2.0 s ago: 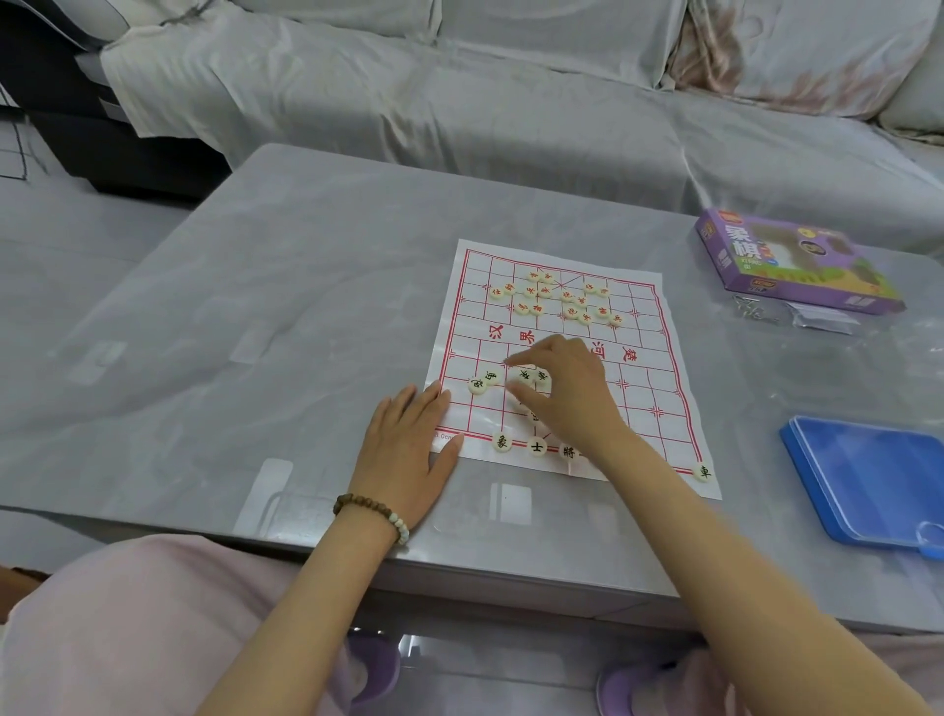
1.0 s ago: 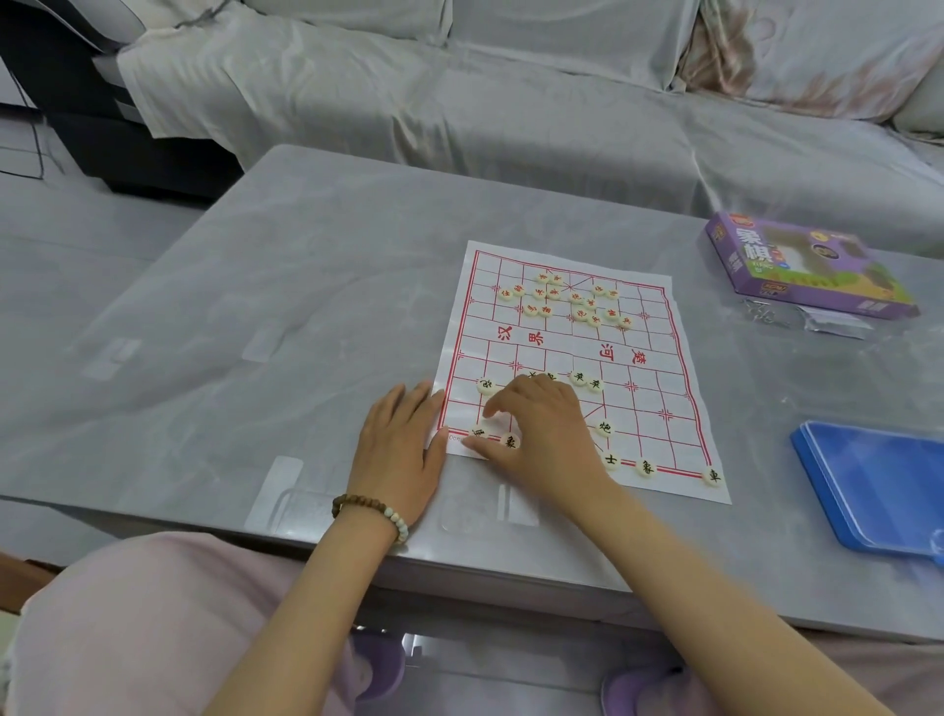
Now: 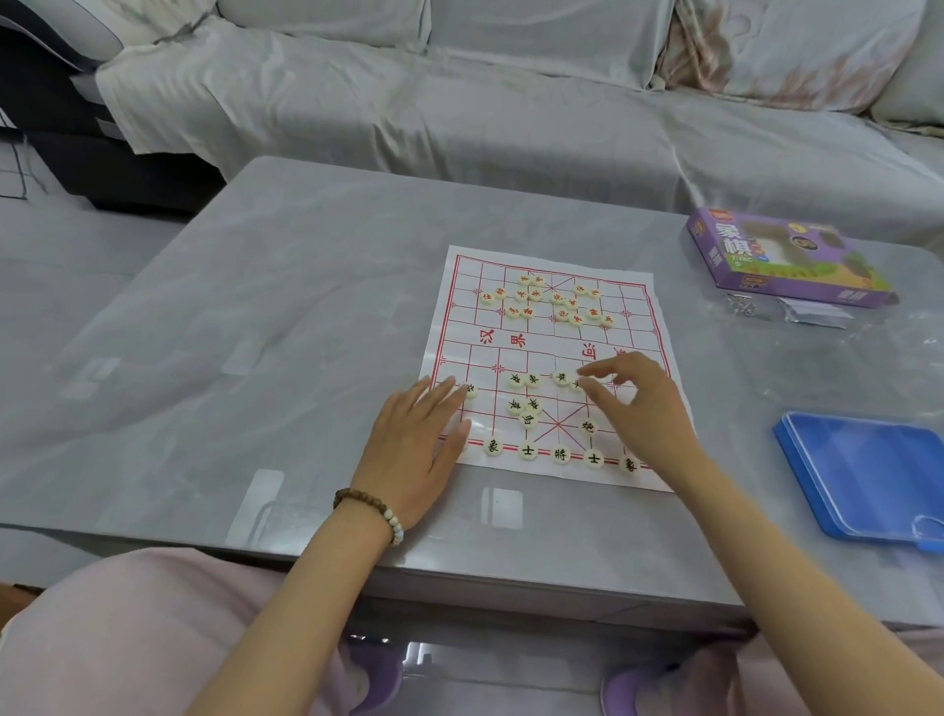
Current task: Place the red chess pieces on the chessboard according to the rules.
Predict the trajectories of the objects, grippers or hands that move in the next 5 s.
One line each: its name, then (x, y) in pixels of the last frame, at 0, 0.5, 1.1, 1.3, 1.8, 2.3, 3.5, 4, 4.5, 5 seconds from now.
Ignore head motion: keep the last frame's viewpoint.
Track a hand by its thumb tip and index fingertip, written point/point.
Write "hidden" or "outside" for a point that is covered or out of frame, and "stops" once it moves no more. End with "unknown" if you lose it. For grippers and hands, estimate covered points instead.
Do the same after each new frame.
black horse chess piece: (529, 419) (529, 419) (529, 419) (531, 412) (644, 423) (670, 468) hidden (664, 467) stops
black cannon chess piece: (588, 427) (588, 427) (588, 427) (588, 427) (588, 427) hidden (597, 423) (652, 410) stops
left hand: (469, 418)/(465, 375) (496, 406)/(491, 373) (525, 428)/(514, 391) (518, 433)/(508, 389) (589, 445)/(573, 399) (627, 466)/(595, 416) (604, 468)/(575, 406) (620, 455)/(597, 401) (622, 456)/(594, 402) (461, 407)/(440, 370)
right hand: (578, 378)/(576, 370) (519, 416)/(543, 415) (547, 410)/(558, 394) (525, 411)/(533, 394) (633, 428)/(638, 411) (660, 472)/(660, 454) (595, 420)/(598, 406) (650, 414)/(645, 398) (641, 407)/(642, 383) (530, 386)/(521, 363)

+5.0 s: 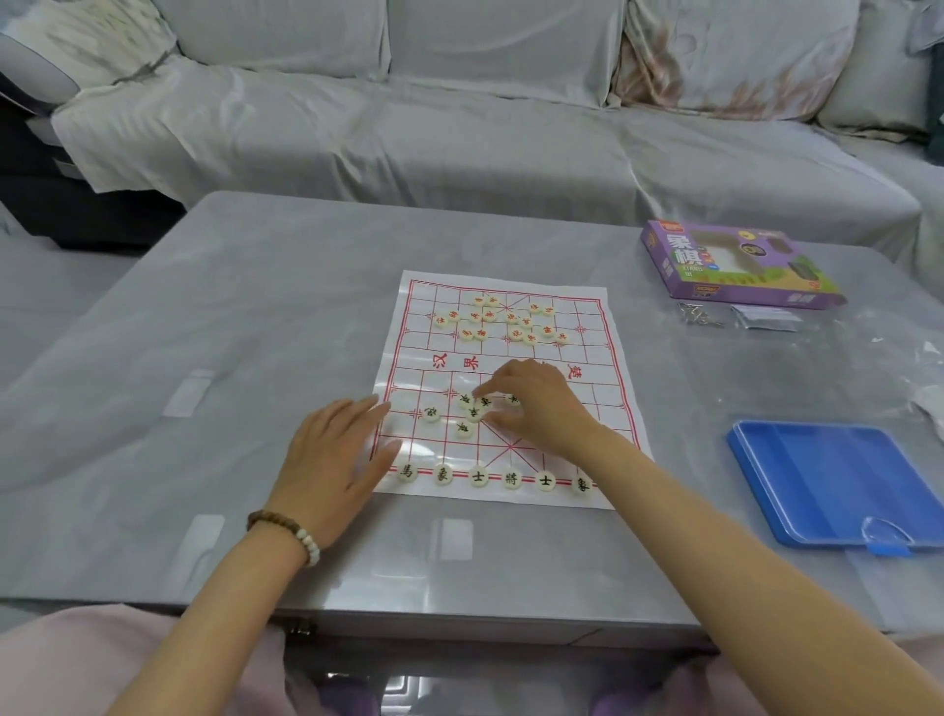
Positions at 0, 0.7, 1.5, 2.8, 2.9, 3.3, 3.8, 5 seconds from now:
black chariot chess piece: (482, 400) (376, 459) (369, 468) stops
black soldier chess piece: (465, 430) (465, 430) (465, 430) (465, 430) (465, 430) (465, 430) (465, 427) (407, 384)
left hand: (397, 439)/(386, 399) (338, 455)/(357, 414) (379, 470)/(382, 447) (432, 423)/(414, 399) (427, 422)/(421, 396) (426, 419)/(421, 399) (426, 422)/(416, 405) (381, 417)/(377, 371)
right hand: (481, 409)/(472, 386) (363, 458)/(371, 441) (394, 468)/(404, 446) (479, 417)/(479, 402) (476, 419)/(475, 405) (482, 420)/(481, 405) (453, 424)/(455, 406) (401, 385)/(402, 371)

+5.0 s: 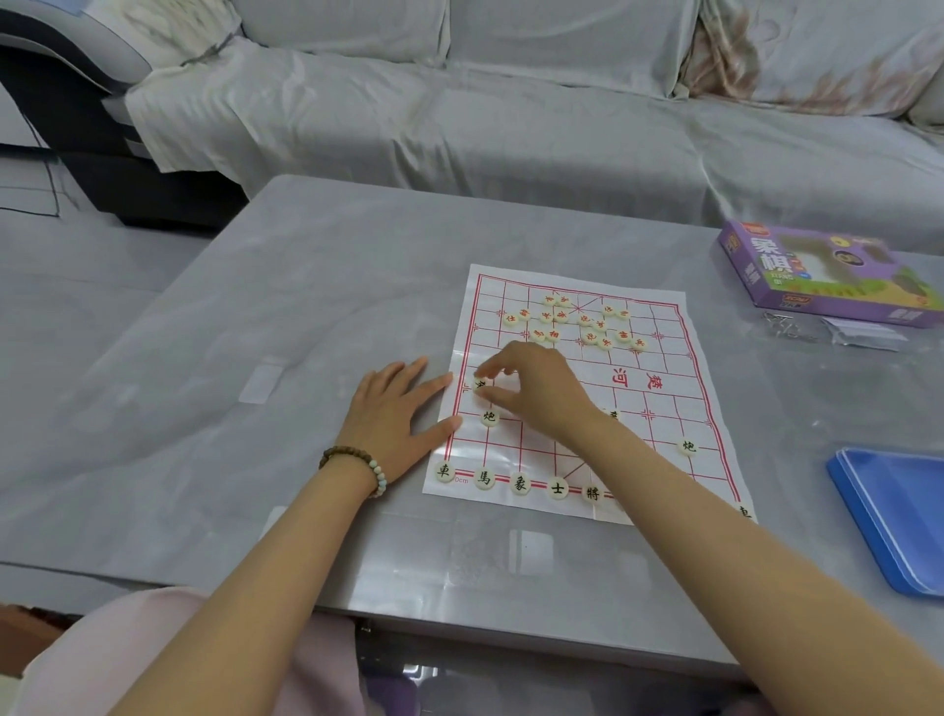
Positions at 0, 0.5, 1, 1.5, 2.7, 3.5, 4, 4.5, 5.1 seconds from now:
black soldier chess piece: (549, 419) (549, 419) (549, 419) hidden (551, 418) (648, 435) (648, 441) (650, 443) (652, 416)
left hand: (459, 419)/(447, 368) (458, 418)/(448, 369) (461, 417)/(449, 364) (473, 421)/(467, 371) (472, 404)/(464, 361) (613, 409)/(614, 376) (598, 406)/(592, 385) (598, 405)/(591, 386) (611, 417)/(599, 366)
right hand: (477, 386)/(476, 370) (460, 388)/(462, 372) (527, 369)/(529, 359) (517, 401)/(511, 380) (535, 412)/(541, 395) (631, 435)/(641, 419) (638, 440)/(635, 422) (640, 445)/(633, 422) (643, 415)/(643, 392)

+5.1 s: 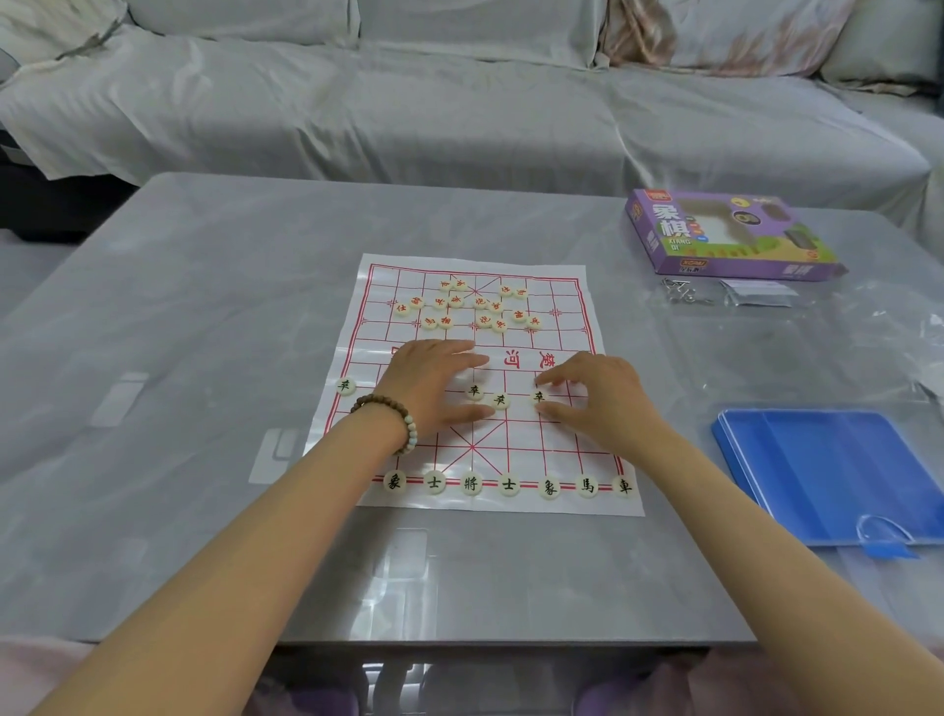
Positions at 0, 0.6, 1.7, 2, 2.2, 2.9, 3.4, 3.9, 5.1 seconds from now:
black soldier chess piece: (500, 400) (500, 400) (630, 429) (667, 438) (659, 428) (604, 397) stops
left hand: (496, 401)/(488, 349) (500, 419)/(489, 360) (551, 408)/(542, 361) (567, 414)/(556, 365) (565, 422)/(552, 371) (561, 428)/(541, 369) (558, 430)/(540, 370) (553, 426)/(541, 365) (504, 349)/(489, 315)
right hand: (532, 396)/(534, 372) (510, 386)/(516, 357) (633, 409)/(625, 401) (660, 442)/(651, 425) (652, 426)/(644, 413) (597, 405)/(597, 387) (603, 398)/(603, 383) (600, 397)/(603, 383) (527, 325)/(534, 313)

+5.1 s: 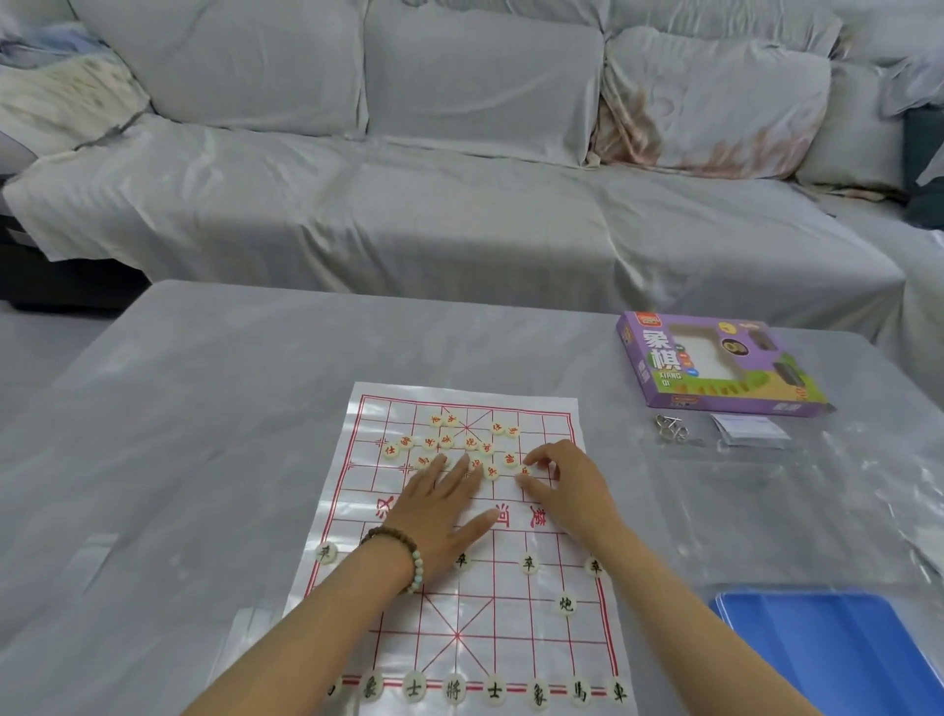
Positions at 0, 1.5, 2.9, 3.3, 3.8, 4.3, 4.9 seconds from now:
red soldier chess piece: (524, 471) (575, 475) hidden hidden hidden (578, 479) (578, 479)
red soldier chess piece: (491, 472) hidden (522, 475) stops
red cannon chess piece: (472, 451) (472, 451) (472, 451) (472, 451) (472, 451) (477, 449) (551, 427)
left hand: (493, 510)/(479, 460) (533, 518)/(524, 476) (489, 505)/(482, 482) (485, 509)/(479, 471) (482, 507)/(479, 471) (473, 502)/(467, 467) (480, 498)/(475, 463)
right hand: (518, 472)/(525, 456) (565, 475)/(573, 465) (518, 478)/(517, 463) (513, 473)/(517, 457) (516, 475)/(523, 461) (468, 453)/(487, 443) (536, 426)/(546, 420)

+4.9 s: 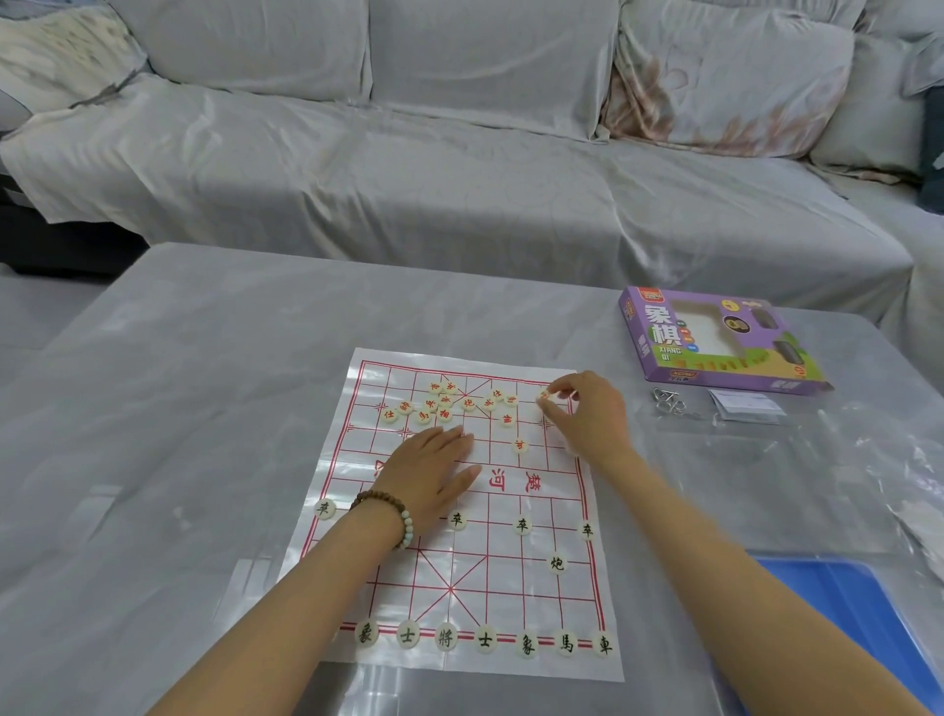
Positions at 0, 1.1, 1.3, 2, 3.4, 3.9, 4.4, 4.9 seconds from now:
red cannon chess piece: (549, 397) (545, 425) stops
red soldier chess piece: (506, 419) (506, 419) (506, 419) hidden (493, 410) (471, 437) stops
left hand: (476, 462)/(473, 429) (482, 457)/(476, 427) (503, 447)/(496, 421) (529, 442)/(515, 427) (370, 407)/(363, 375) stops
right hand: (535, 395)/(544, 390) (540, 421)/(547, 409) (586, 407)/(584, 405) (571, 448)/(574, 436) (487, 408)/(489, 394) (465, 432)/(465, 419) (455, 432)/(453, 417) (452, 431)/(455, 416)

